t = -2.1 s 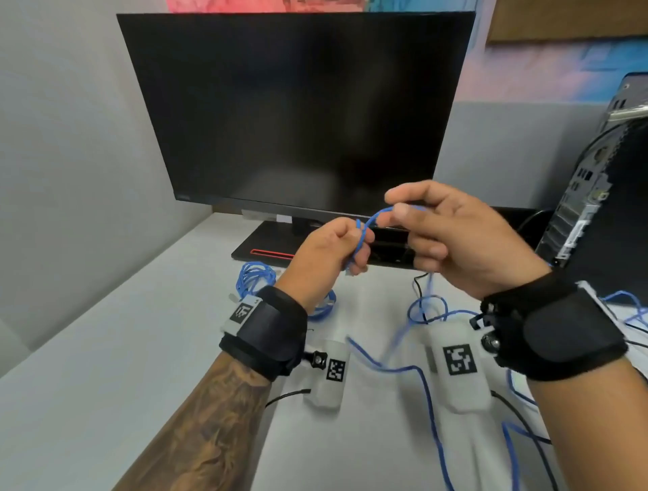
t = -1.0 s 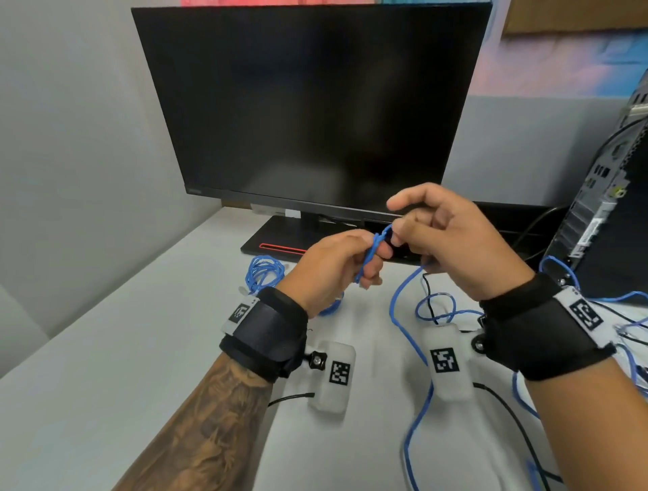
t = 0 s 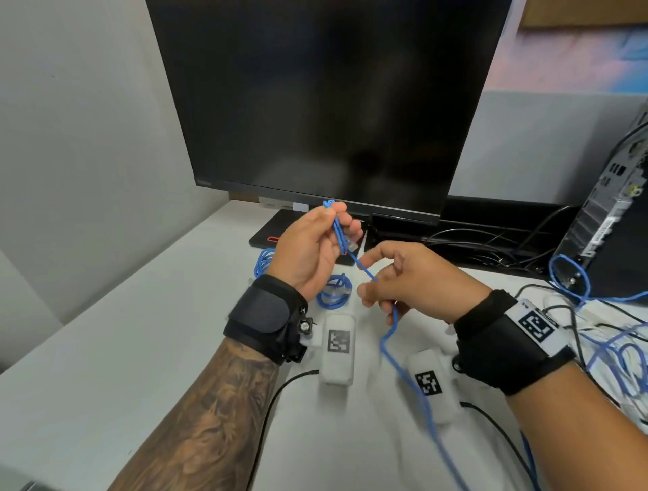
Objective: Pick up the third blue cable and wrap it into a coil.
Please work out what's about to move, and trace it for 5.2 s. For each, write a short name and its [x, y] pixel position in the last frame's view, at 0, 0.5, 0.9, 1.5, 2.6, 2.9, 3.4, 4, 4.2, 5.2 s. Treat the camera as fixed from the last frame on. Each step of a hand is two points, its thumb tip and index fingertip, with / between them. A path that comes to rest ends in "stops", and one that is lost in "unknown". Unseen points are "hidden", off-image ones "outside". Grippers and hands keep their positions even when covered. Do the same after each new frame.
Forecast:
blue network cable: [340, 235] [379, 253] [350, 229] [343, 227] [344, 227] [340, 220] [388, 235] [328, 225] [371, 238] [366, 228]
left hand: [328, 213]/[344, 210] [375, 238]/[390, 268] [330, 211]/[335, 220] [325, 206]/[343, 199] [327, 200]/[341, 197] [330, 201]/[351, 210] [380, 228]/[400, 246] [320, 203]/[336, 206] [371, 225]/[378, 248] [367, 224]/[375, 244]
right hand: [357, 293]/[357, 271] [400, 236]/[395, 227] [396, 224]/[375, 224] [364, 287]/[371, 293] [363, 274]/[353, 277] [382, 242]/[383, 261] [425, 199]/[423, 206] [365, 260]/[368, 279] [395, 230]/[399, 247] [382, 262]/[383, 273]

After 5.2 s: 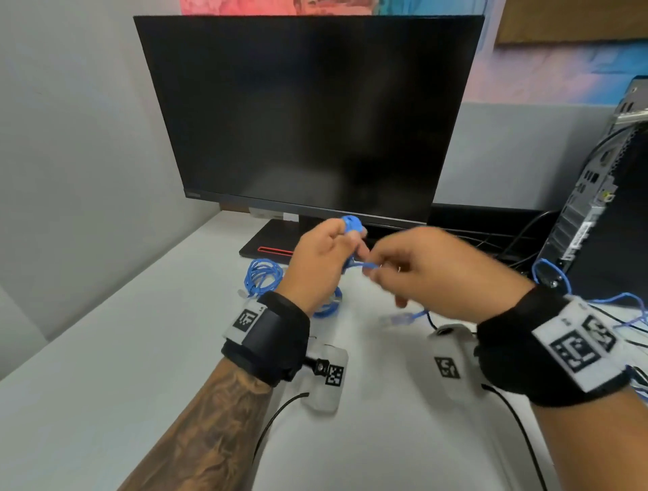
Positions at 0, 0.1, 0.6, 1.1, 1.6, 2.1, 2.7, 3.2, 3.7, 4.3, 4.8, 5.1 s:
blue network cable: [352, 238] [380, 252] [366, 257] [358, 258] [364, 258] [358, 254] [374, 266] [376, 275] [370, 269] stops
left hand: [353, 234]/[362, 253] [379, 250]/[380, 267] [355, 226]/[368, 255] [349, 228]/[360, 257] [342, 221]/[356, 246] [341, 223]/[351, 248] [357, 242]/[368, 260] [363, 249]/[392, 251] [358, 245]/[361, 261] [363, 247]/[380, 248] [382, 255]/[380, 258] [376, 248]/[375, 250]
right hand: [368, 271]/[370, 282] [403, 228]/[393, 227] [396, 242]/[383, 244] [400, 252]/[386, 258] [369, 270]/[390, 280] [383, 237]/[387, 243] [411, 245]/[396, 244] [384, 252]/[372, 249] [403, 249]/[393, 246] [370, 234]/[381, 244] [389, 227]/[377, 227] [381, 229]/[369, 222]

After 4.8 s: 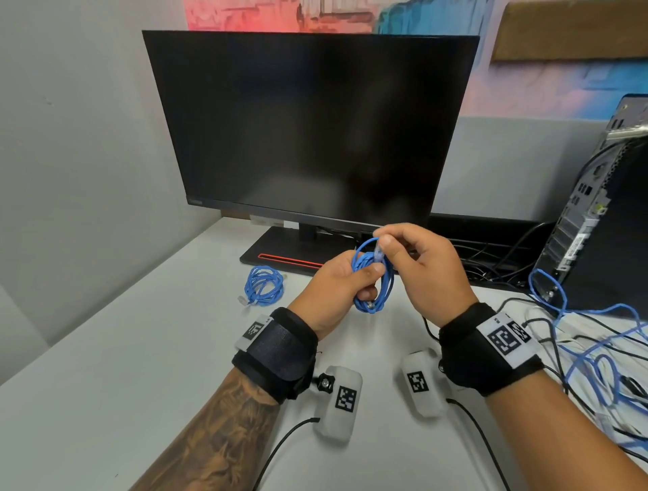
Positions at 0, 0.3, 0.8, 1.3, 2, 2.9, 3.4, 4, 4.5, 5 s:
blue network cable: [373, 278] [370, 279] [387, 299] [404, 312] [368, 275] [364, 271] [366, 276] [366, 278] [372, 284] [369, 284]
left hand: [381, 264]/[379, 267] [375, 257]/[373, 259] [389, 262]/[391, 271] [406, 279]/[411, 300] [365, 254]/[379, 250] [367, 259]/[375, 245] [373, 259]/[377, 252] [376, 270]/[383, 249] [379, 271]/[385, 256] [378, 273]/[383, 260]
right hand: [388, 236]/[376, 237] [380, 239]/[368, 232] [410, 212]/[407, 222] [431, 192]/[428, 202] [381, 257]/[374, 255] [378, 240]/[375, 247] [381, 238]/[384, 252] [389, 247]/[393, 258] [388, 249]/[400, 261] [386, 264]/[391, 256]

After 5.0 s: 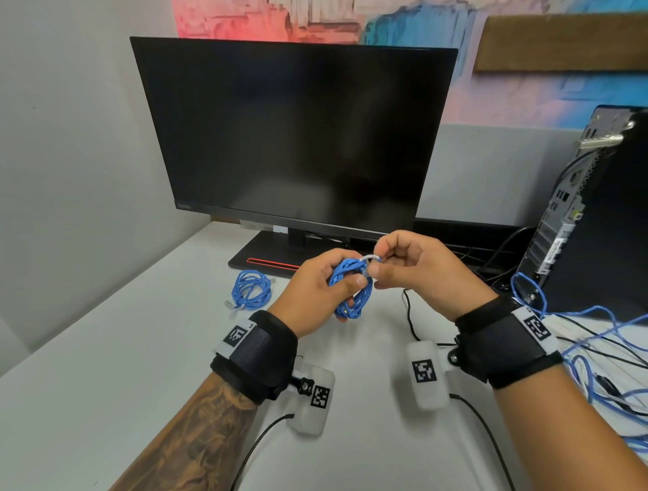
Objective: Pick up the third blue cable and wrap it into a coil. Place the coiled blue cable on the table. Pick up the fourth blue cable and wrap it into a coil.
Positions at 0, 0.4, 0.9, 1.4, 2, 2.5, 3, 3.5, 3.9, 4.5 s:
blue network cable: [350, 288] [352, 286] [351, 278] [344, 279] [349, 278] [365, 277] [290, 303] [258, 354] stops
blue network cable: hidden hidden hidden hidden hidden hidden hidden [551, 322] [546, 315] [592, 252]
left hand: [362, 277]/[367, 264] [358, 273]/[366, 256] [354, 263]/[362, 256] [348, 258]/[358, 250] [352, 241]/[365, 264] [370, 267]/[380, 251] [302, 285]/[301, 284] [250, 319]/[238, 320] [396, 278]/[383, 280] [564, 262]/[590, 274]
right hand: [369, 268]/[374, 260] [366, 260]/[370, 257] [368, 246]/[367, 239] [356, 258]/[359, 259] [368, 237]/[356, 234] [393, 229]/[380, 228] [416, 258]/[419, 261] [567, 376]/[572, 370] [569, 310]/[563, 311] outside/[634, 190]

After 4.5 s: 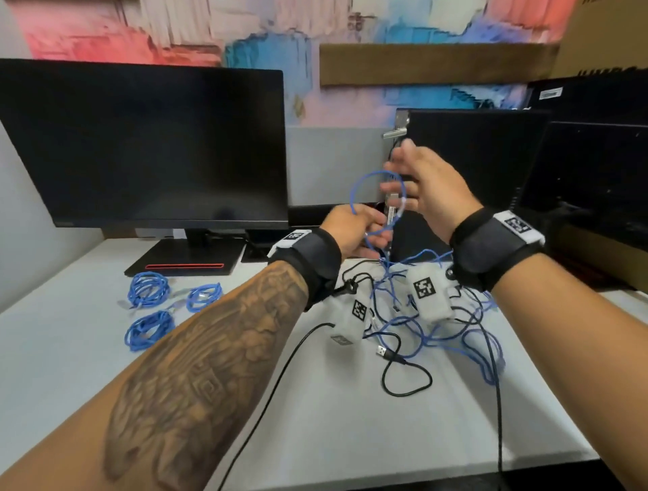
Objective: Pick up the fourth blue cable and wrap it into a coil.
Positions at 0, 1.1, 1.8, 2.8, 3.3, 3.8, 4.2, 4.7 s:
blue network cable: [379, 205] [396, 223] [353, 199] [395, 229] [287, 95] [375, 215] [379, 219] [324, 137]
tangle of blue, white and black cables: [430, 309] [430, 309] [398, 283] [407, 287] [414, 275] [412, 281] [417, 282] [418, 285]
left hand: [370, 215]/[384, 220] [383, 211]/[394, 210] [355, 194]/[349, 200] [383, 220]/[389, 235] [270, 92]/[285, 102] [385, 211]/[378, 214] [377, 211]/[374, 226] [316, 126]/[320, 138]
right hand: [400, 148]/[388, 161] [375, 237]/[382, 238] [395, 253]/[412, 258] [390, 255]/[406, 260] [428, 287]/[426, 275] [388, 234]/[395, 245] [402, 247]/[410, 251] [455, 288]/[459, 290]

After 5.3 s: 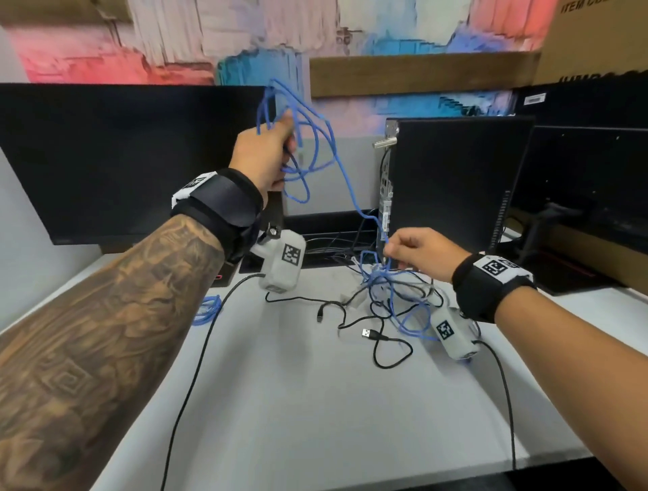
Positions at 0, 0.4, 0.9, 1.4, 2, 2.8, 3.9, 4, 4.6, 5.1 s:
blue network cable: [298, 144] [374, 240] [295, 205] [249, 220] [271, 253] [279, 257] [247, 190] [244, 187] [210, 221] [233, 190]
tangle of blue, white and black cables: [395, 291] [395, 309] [406, 312] [396, 319] [469, 303] stops
black USB cable: [373, 332] [373, 332] [373, 332] [369, 333] [420, 325] hidden hidden hidden hidden hidden
left hand: [294, 114]/[293, 146] [385, 225]/[367, 243] [297, 171]/[281, 189] [255, 184]/[237, 209] [280, 228]/[264, 247] [262, 234]/[271, 243] [228, 201]/[228, 225] [220, 201]/[217, 222] [204, 195]/[218, 192] [224, 202]/[238, 200]
right hand: [386, 248]/[390, 258] [371, 225]/[372, 229] [390, 301]/[395, 306] [348, 306]/[343, 308] [362, 244]/[374, 259] [285, 210]/[279, 202] [267, 173]/[272, 169] [274, 173]/[275, 171] [216, 233]/[220, 244] [254, 188]/[261, 196]

